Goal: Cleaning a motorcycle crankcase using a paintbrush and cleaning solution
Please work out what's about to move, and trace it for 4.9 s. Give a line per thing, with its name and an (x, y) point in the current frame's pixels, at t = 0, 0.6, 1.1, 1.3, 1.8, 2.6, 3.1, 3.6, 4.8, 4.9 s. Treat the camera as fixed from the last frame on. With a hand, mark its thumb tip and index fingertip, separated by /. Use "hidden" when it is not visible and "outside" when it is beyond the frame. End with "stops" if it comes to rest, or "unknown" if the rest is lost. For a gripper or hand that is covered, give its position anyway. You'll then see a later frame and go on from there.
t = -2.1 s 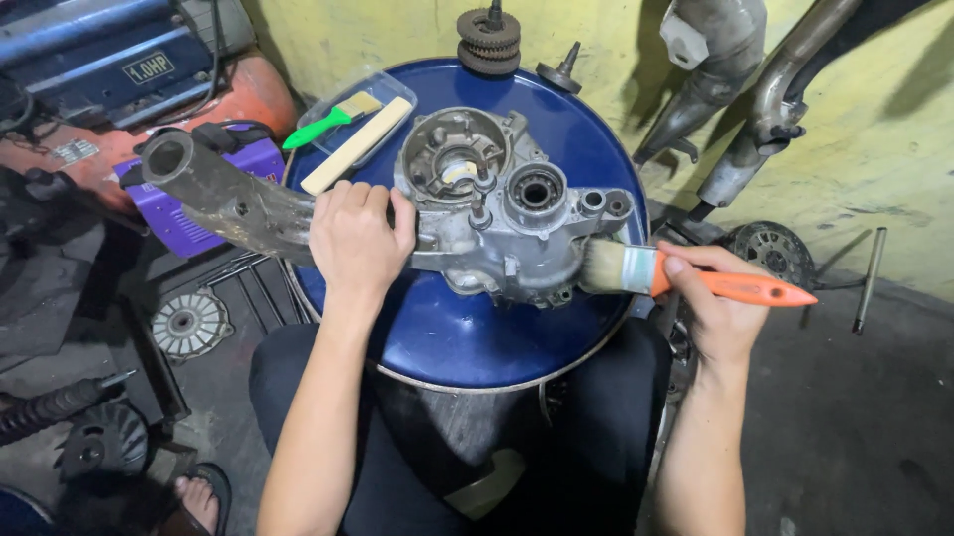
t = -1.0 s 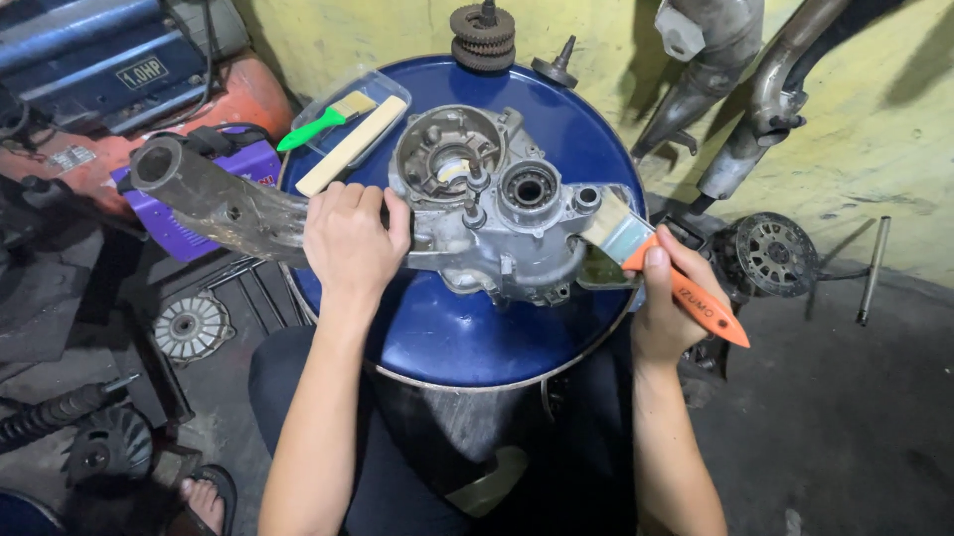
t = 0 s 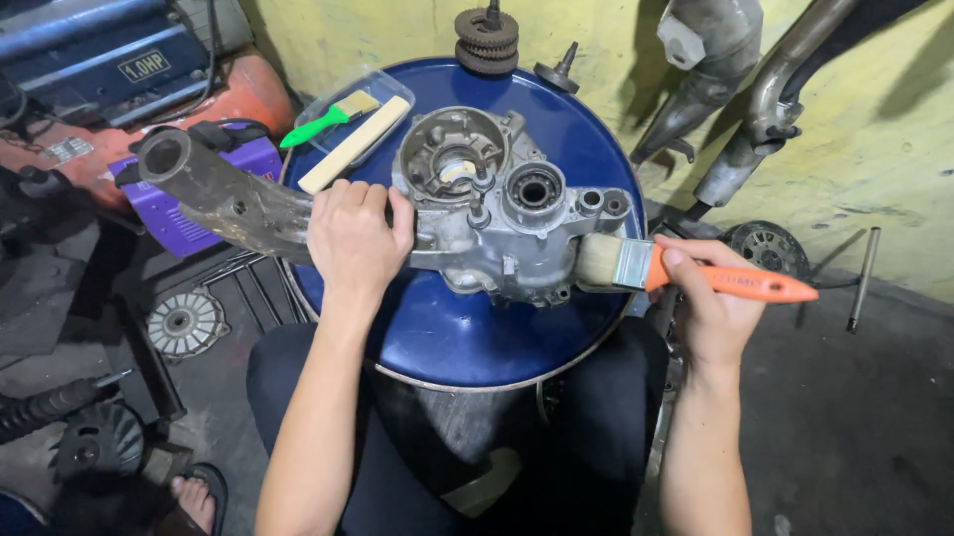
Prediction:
orange-handled paintbrush: (689, 274) (670, 270) (665, 264) (657, 274) (693, 279) (661, 275) (648, 285) (662, 283) (671, 274) (666, 273)
right hand: (662, 249)/(662, 242) (654, 242)/(659, 229) (628, 242)/(649, 219) (617, 246)/(632, 224) (642, 256)/(653, 238) (629, 244)/(647, 223) (621, 254)/(646, 235) (615, 256)/(624, 240) (642, 239)/(656, 218) (640, 241)/(657, 219)

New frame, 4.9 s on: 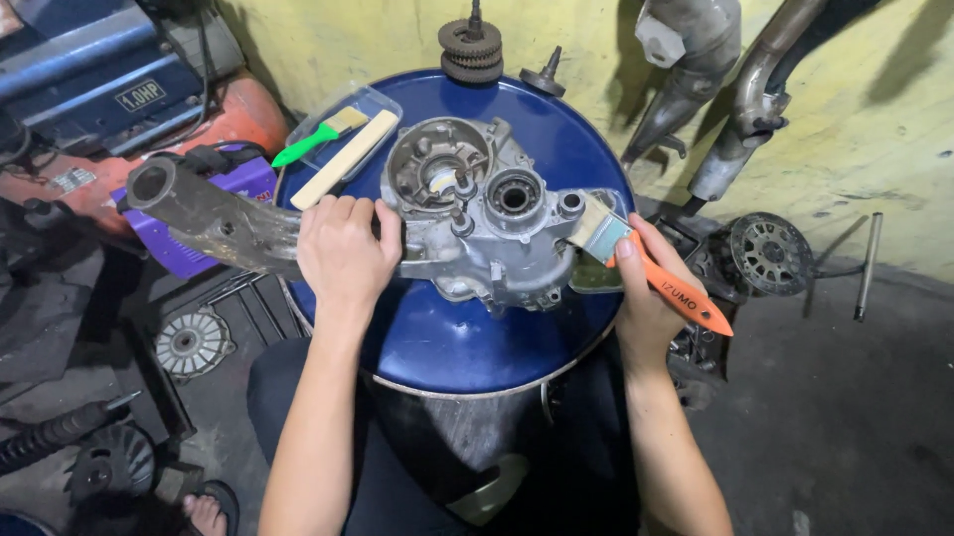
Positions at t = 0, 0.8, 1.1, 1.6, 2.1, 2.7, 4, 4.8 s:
orange-handled paintbrush: (648, 270) (665, 267) (658, 255) (632, 281) (628, 287) (665, 256) (636, 275) (664, 252)
right hand: (620, 239)/(636, 217) (614, 250)/(619, 235) (607, 237)/(617, 222) (608, 246)/(627, 227) (597, 259)/(620, 236) (611, 245)/(619, 226) (607, 248)/(630, 224) (610, 241)/(616, 223)

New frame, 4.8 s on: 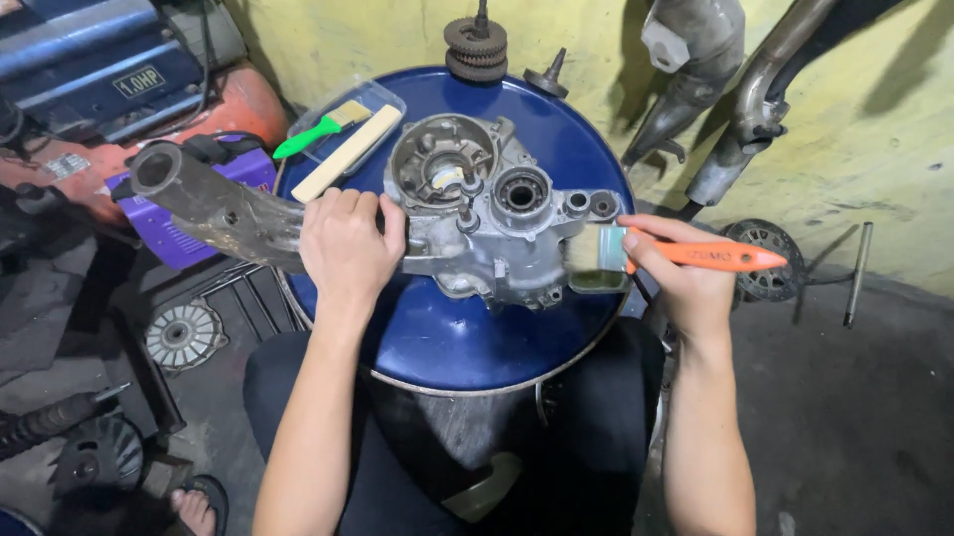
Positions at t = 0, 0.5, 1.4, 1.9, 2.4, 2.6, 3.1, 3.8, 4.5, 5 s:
orange-handled paintbrush: (669, 253) (640, 279) (647, 274) (669, 249) (648, 269) (643, 271) (636, 278) (664, 242) (641, 270) (640, 271)

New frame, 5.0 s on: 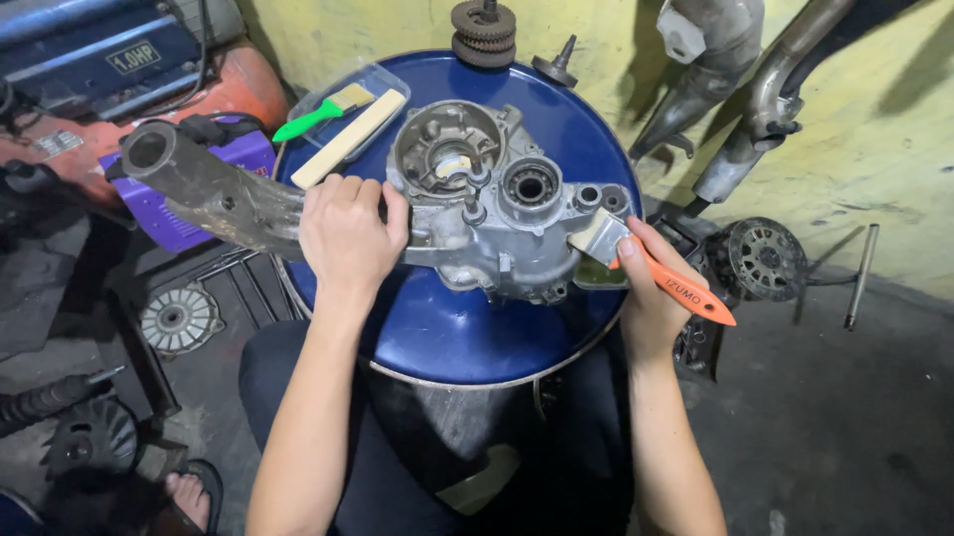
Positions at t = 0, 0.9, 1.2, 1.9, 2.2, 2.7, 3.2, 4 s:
orange-handled paintbrush: (650, 270) (670, 260) (660, 264) (650, 272) (667, 283) (652, 264) (597, 285) (594, 280)
thin black scrubbing brush: hidden hidden hidden hidden hidden hidden (620, 242) (640, 239)
right hand: (620, 241)/(639, 222) (623, 241)/(637, 224) (619, 236)/(637, 220) (626, 246)/(647, 230) (627, 256)/(645, 240) (622, 253)/(644, 236) (608, 281)/(584, 266) (643, 251)/(645, 240)

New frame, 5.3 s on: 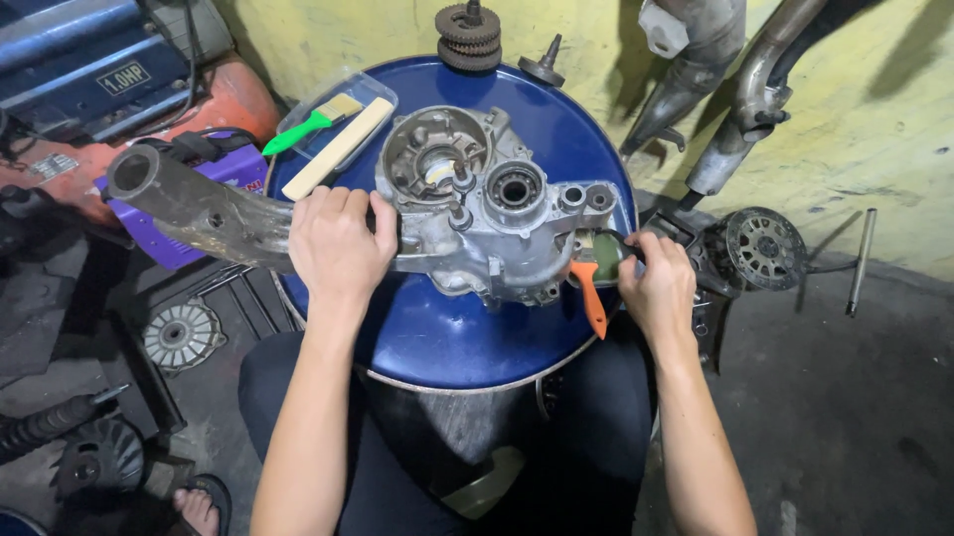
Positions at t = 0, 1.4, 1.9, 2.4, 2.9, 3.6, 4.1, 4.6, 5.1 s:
thin black scrubbing brush: (629, 249) (622, 288) (606, 273) (578, 257) (561, 240) (525, 270) (529, 227) (534, 234) (559, 275)
right hand: (633, 258)/(633, 245) (647, 308)/(641, 302) (624, 296)/(622, 282) (581, 273)/(582, 270) (567, 256)/(567, 231) (529, 305)/(527, 275) (510, 250)/(511, 234) (524, 263)/(529, 242) (557, 314)/(557, 289)

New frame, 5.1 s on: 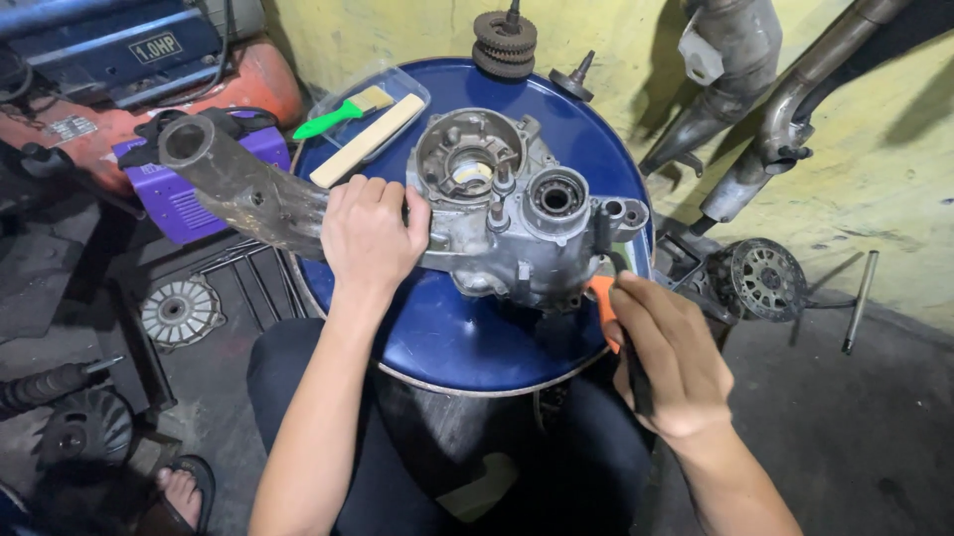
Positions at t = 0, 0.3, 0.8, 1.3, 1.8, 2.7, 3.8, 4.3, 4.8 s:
thin black scrubbing brush: (622, 283) (611, 274) (618, 233) (597, 248) (618, 288) (617, 229) (619, 287) (604, 235) (597, 244)
right hand: (609, 322)/(609, 297) (596, 304)/(596, 287) (612, 240)/(603, 217) (582, 282)/(579, 267) (611, 324)/(616, 299) (616, 240)/(607, 219) (608, 312)/(605, 292) (601, 251)/(593, 226) (585, 272)/(586, 251)

